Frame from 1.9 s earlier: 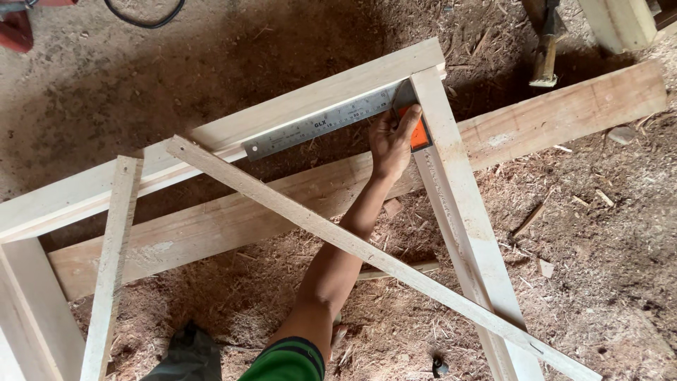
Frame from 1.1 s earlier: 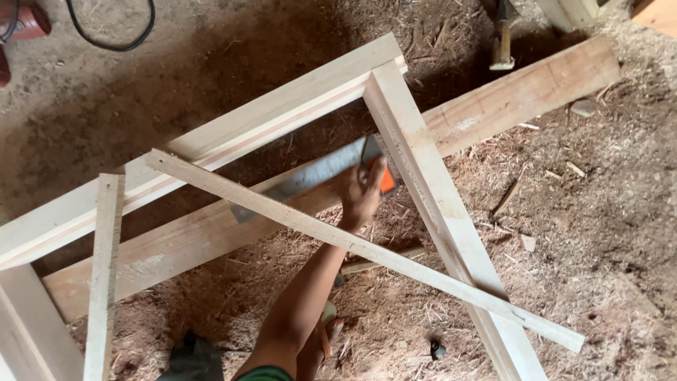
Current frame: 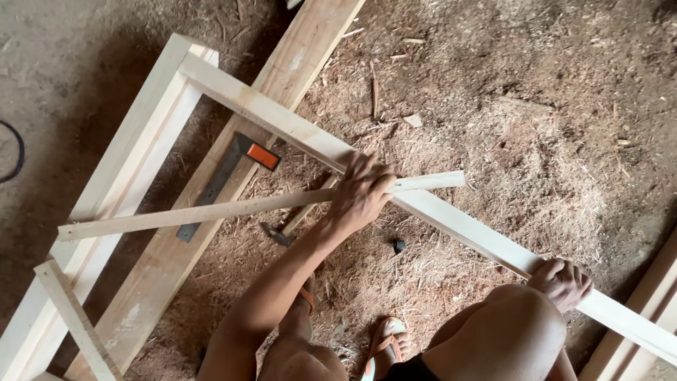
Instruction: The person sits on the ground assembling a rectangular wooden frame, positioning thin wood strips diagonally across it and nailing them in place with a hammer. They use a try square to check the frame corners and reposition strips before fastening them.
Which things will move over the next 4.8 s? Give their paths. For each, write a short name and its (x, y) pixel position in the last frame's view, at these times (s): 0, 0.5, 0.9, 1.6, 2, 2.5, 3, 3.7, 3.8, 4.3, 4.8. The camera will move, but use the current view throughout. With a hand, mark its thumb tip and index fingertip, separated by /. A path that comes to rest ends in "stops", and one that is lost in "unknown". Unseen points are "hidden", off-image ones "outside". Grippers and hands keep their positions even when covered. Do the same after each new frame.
claw hammer with wooden handle: (297, 219) (297, 219) (297, 219) (297, 219) (297, 219) (297, 219) (283, 231) (421, 232) (442, 222) (418, 217) (417, 209)
left hand: (391, 190)/(389, 177) (383, 185)/(380, 175) (378, 188)/(378, 173) (361, 169)/(360, 154) (371, 169)/(366, 154) (374, 166)/(374, 162) (378, 171)/(374, 166) (377, 172)/(377, 163) (378, 172)/(377, 163) (376, 173)/(375, 164) (382, 170)/(379, 159)
right hand: (569, 251)/(547, 267) (561, 251)/(541, 262) (553, 250)/(539, 253) (549, 244)/(534, 253) (556, 249)/(543, 253) (561, 236)/(545, 238) (291, 215)/(279, 215) (421, 258)/(430, 231) (437, 255)/(447, 231) (425, 237)/(427, 209) (426, 229)/(429, 203)

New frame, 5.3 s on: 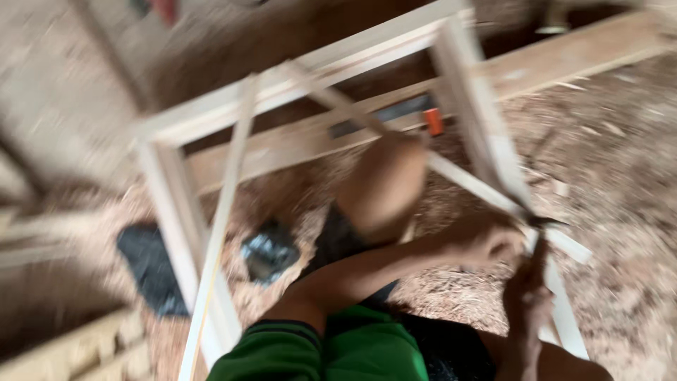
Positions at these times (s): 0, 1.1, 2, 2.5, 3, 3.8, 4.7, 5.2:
claw hammer with wooden handle: (541, 247) (544, 237) outside outside outside (219, 349) outside outside
left hand: (508, 240)/(524, 230) (274, 256)/(260, 245) (463, 152)/(467, 139) unknown
right hand: (528, 263)/(543, 240) (532, 252)/(546, 242) outside outside (237, 380)/outside (224, 350)/(227, 350) outside outside

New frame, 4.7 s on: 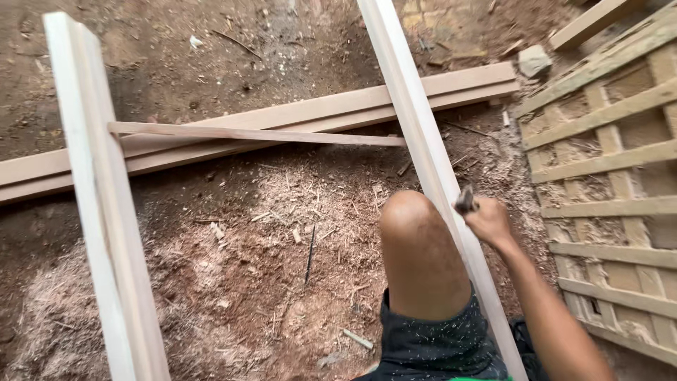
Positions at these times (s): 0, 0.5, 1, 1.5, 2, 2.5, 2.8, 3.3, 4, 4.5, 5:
claw hammer with wooden handle: (470, 206) (404, 117) (408, 125) (411, 112) (426, 115) (430, 116) (428, 117) (431, 113) (433, 116) (456, 78) (437, 68)
thin pinkish wood strip: (257, 135) (257, 135) (249, 152) (122, 113) (210, 100) (234, 79) (239, 78) (253, 73) (245, 77) (231, 73) (244, 80)
left hand: (183, 356)/(171, 365) (256, 280)/(255, 299) (291, 151)/(281, 168) (207, 118)/(190, 131) (254, 97)/(246, 117) (289, 71)/(295, 90) (286, 67)/(287, 91) (279, 51)/(283, 78) (274, 80)/(281, 87) (268, 95)/(273, 101) (252, 109)/(258, 119)
right hand: (457, 206)/(465, 211) (399, 121)/(404, 109) (395, 123)/(401, 123) (400, 111)/(410, 109) (420, 106)/(429, 111) (422, 112)/(431, 116) (420, 113)/(429, 118) (424, 114)/(432, 116) (427, 116)/(435, 113) (441, 71)/(449, 86) (422, 71)/(430, 70)

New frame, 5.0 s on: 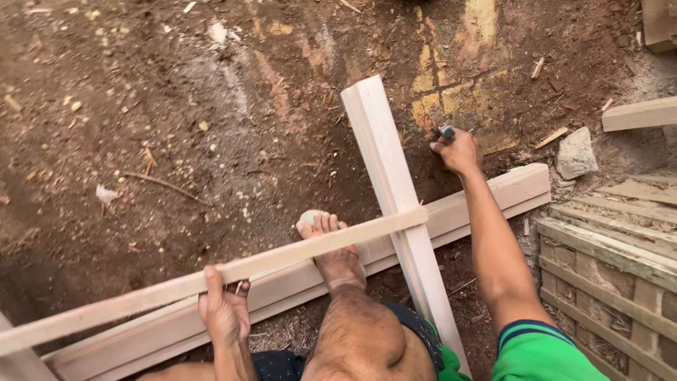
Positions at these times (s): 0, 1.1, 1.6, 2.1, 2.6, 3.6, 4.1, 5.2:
claw hammer with wooden handle: (450, 141) (416, 193) (391, 93) (562, 21) (470, 69) (386, 112) (390, 111) (376, 108)
thin pinkish wood strip: (190, 285) (206, 277) (196, 289) (203, 290) (196, 290) (194, 290) (198, 291) (209, 275)
left hand: (209, 273)/(219, 271) (359, 194)/(370, 191) (244, 248)/(239, 249) (235, 247)/(232, 248) (235, 243)/(230, 246) (231, 245)/(229, 250) (228, 240)/(227, 244) (216, 228)/(211, 235)
right hand: (429, 143)/(440, 139) (391, 192)/(389, 184) (378, 96)/(381, 88) (557, 53)/(562, 52) (452, 53)/(455, 52) (378, 132)/(404, 147) (383, 135)/(406, 149) (370, 128)/(391, 140)

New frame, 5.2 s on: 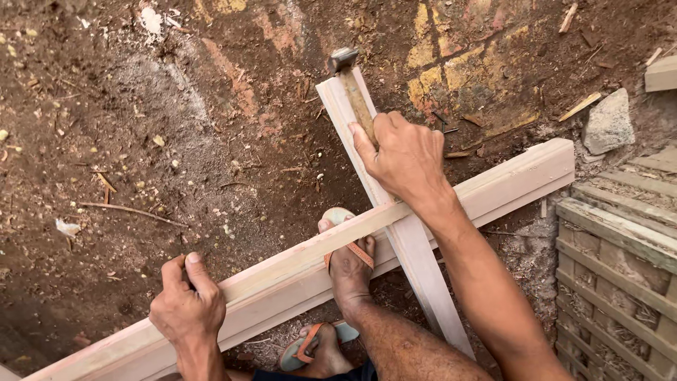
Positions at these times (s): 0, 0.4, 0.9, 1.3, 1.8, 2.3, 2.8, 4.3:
claw hammer with wooden handle: (359, 102) (356, 102) (357, 88) (477, 153) (467, 264) (447, 263) (467, 282) (360, 100)
thin pinkish wood strip: (190, 307) (189, 306) (186, 315) (203, 312) (196, 312) (173, 321) (172, 318) (181, 316)
small metal nail: hidden hidden (367, 222) (402, 213) (410, 212) hidden hidden (404, 213)
left hand: (191, 255)/(189, 260) (189, 257)/(188, 262) (365, 230)/(369, 213) (394, 210)/(400, 202) (392, 206)/(402, 196) (387, 204)/(401, 195) (385, 200)/(397, 193) (382, 226)/(377, 205)
right hand: (353, 129)/(380, 138) (354, 131)/(379, 141) (356, 115)/(378, 118) (469, 184)/(473, 171) (458, 279)/(473, 253) (450, 272)/(462, 249) (450, 268)/(460, 247) (356, 121)/(377, 118)

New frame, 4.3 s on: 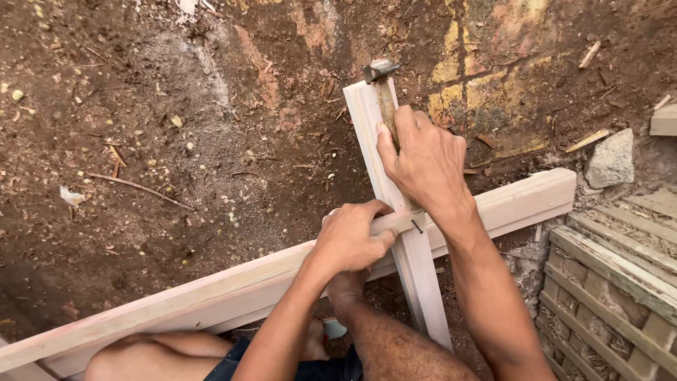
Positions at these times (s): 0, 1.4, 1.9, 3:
claw hammer with wooden handle: (388, 108) (446, 134) (441, 252) (490, 259)
thin pinkish wood strip: (185, 300) (173, 303) (157, 294) (168, 289)
left hand: (392, 234)/(388, 211) (381, 237)/(364, 223) (368, 210)/(368, 212) (371, 208)/(370, 209)
right hand: (381, 128)/(402, 128) (435, 165)/(440, 167) (445, 268)/(450, 266) (464, 271)/(466, 270)

